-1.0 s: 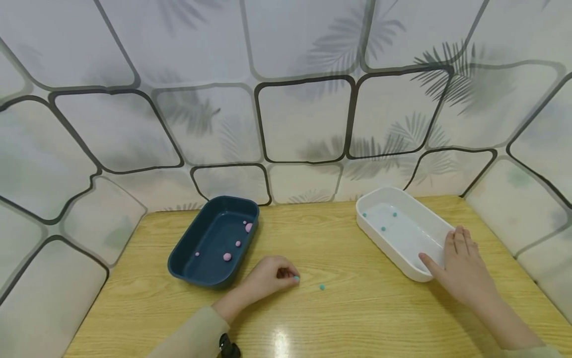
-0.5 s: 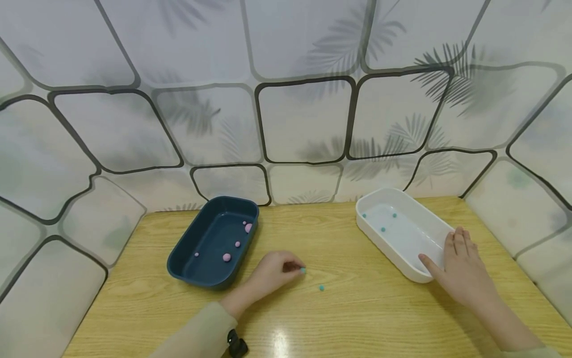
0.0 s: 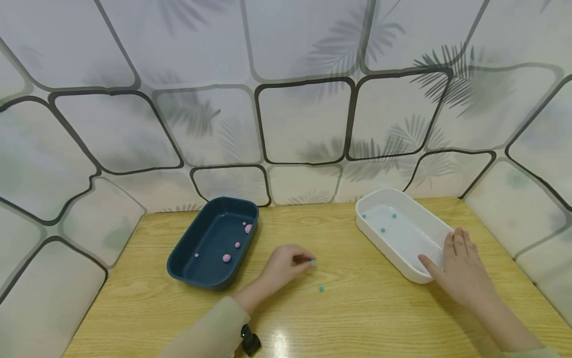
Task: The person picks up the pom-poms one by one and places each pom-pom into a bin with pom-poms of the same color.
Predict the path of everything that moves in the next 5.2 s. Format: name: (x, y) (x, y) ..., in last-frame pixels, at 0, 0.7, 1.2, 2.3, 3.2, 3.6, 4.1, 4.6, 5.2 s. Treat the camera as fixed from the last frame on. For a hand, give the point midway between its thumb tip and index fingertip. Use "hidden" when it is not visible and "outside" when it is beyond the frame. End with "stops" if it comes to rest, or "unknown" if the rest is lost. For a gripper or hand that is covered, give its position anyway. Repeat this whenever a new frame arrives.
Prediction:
larger teal pom-pom: (314, 263) (340, 254) (359, 238) (381, 214) (382, 210) (396, 218) stops
left hand: (315, 262) (342, 254) (361, 238) (381, 214) (382, 210) (380, 209) (365, 213) (344, 222) (332, 233)

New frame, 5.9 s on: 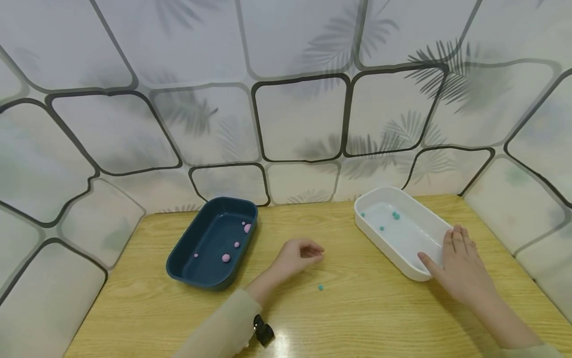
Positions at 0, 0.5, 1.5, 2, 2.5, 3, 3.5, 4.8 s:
small teal pom-pom: (321, 287) (321, 287) (321, 287) (313, 277) (314, 278) (316, 272) (326, 258) (361, 208)
left hand: (323, 254) (319, 269) (315, 276) (316, 278) (316, 278) (319, 273) (329, 260) (364, 209)

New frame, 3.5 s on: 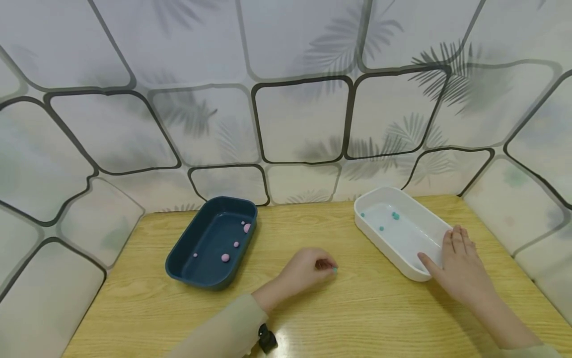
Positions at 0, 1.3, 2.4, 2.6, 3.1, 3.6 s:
small teal pom-pom: (335, 270) (370, 215) (378, 212) (377, 211) (385, 217) (385, 217)
left hand: (336, 270) (370, 216) (379, 211) (379, 211) (375, 206) (375, 208)

